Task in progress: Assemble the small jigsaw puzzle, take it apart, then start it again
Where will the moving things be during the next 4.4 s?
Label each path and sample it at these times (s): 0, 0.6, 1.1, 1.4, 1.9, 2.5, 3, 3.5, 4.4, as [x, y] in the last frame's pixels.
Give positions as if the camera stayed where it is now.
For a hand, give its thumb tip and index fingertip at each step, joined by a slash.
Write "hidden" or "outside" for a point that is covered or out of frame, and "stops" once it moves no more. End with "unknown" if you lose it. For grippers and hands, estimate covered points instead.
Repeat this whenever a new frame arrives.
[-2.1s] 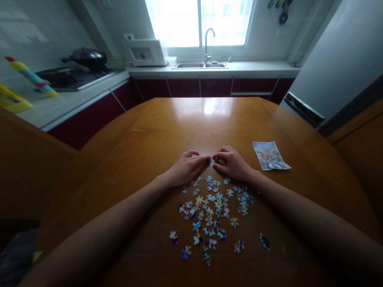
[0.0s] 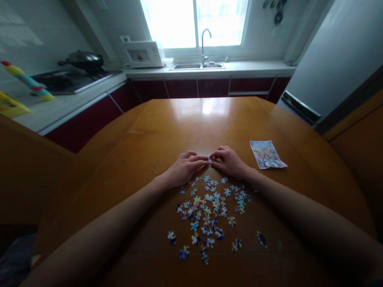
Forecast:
pale patterned jigsaw piece: hidden hidden hidden hidden [214, 157] [210, 165] stops
right hand: [210, 163]/[210, 160] [199, 181]/[197, 184] [196, 189]/[197, 191] [205, 166]/[196, 165] [215, 155]/[215, 157] [213, 165]/[210, 166] [213, 166]/[214, 168] [212, 163]/[214, 166] [211, 163]/[209, 160]

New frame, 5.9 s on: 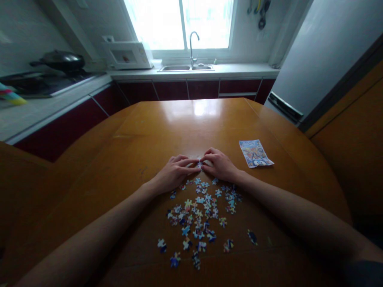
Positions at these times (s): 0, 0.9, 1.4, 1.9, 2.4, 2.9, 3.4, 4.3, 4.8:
left hand: [191, 172]/[202, 170] [188, 166]/[199, 163] [188, 170]/[201, 166] stops
right hand: [202, 166]/[200, 163] [201, 169]/[199, 162] [201, 167]/[198, 161] [202, 168]/[199, 160] [211, 149]/[207, 149] [206, 185]/[203, 191] [208, 188]/[207, 192] [209, 191]/[205, 194] [202, 166]/[202, 167]

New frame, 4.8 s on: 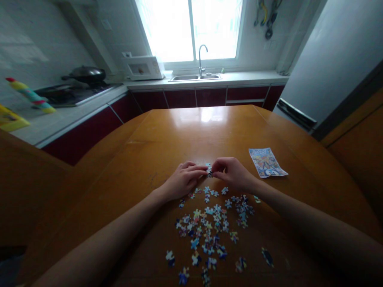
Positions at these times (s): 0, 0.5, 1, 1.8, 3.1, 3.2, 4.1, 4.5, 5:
blue multicolored jigsaw piece: [210, 171] [209, 178] [208, 179] [208, 179] [207, 176] [206, 176] [207, 176] stops
right hand: [212, 174]/[212, 175] [212, 179]/[210, 180] [211, 179]/[210, 180] [210, 179]/[211, 182] [208, 180]/[207, 178] [208, 180]/[207, 175] [207, 179]/[206, 174] [208, 180]/[206, 171] [213, 169]/[209, 165]

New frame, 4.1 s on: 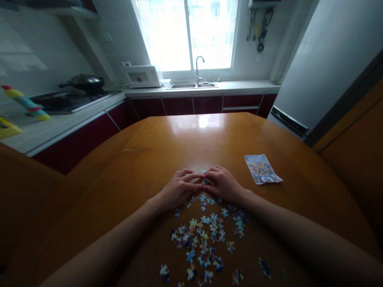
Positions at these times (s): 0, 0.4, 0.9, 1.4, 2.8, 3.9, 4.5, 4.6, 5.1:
left hand: [196, 188]/[207, 188] [196, 188]/[207, 187] [195, 186]/[205, 187] [195, 186]/[206, 186] [193, 186]/[207, 182] [193, 186]/[208, 182] [196, 183]/[207, 180] [196, 184]/[208, 183] [196, 184]/[207, 184]
right hand: [204, 188]/[203, 182] [204, 188]/[203, 179] [209, 176]/[206, 172] [208, 186]/[203, 176] [208, 183]/[203, 176] [207, 183]/[206, 179] [207, 183]/[206, 179] [207, 183]/[206, 179] [212, 169]/[206, 169]

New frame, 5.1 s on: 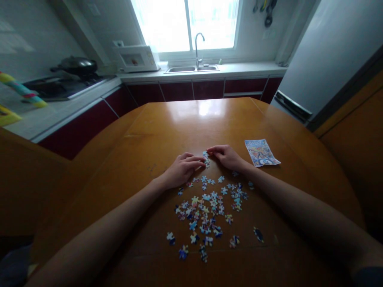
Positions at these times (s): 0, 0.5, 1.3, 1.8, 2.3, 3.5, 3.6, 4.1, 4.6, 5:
pinkish jigsaw piece: [195, 179] [195, 179] [199, 170] [207, 169] [206, 169] [207, 168] [207, 168] [206, 169] [206, 166] [205, 166]
right hand: [212, 152]/[206, 152] [199, 176]/[200, 178] [203, 169]/[201, 172] [210, 168]/[209, 171] [209, 168]/[209, 172] [212, 162]/[209, 161] [211, 162]/[208, 161] [208, 166]/[209, 168] [209, 169]/[207, 173] [209, 168]/[207, 171]

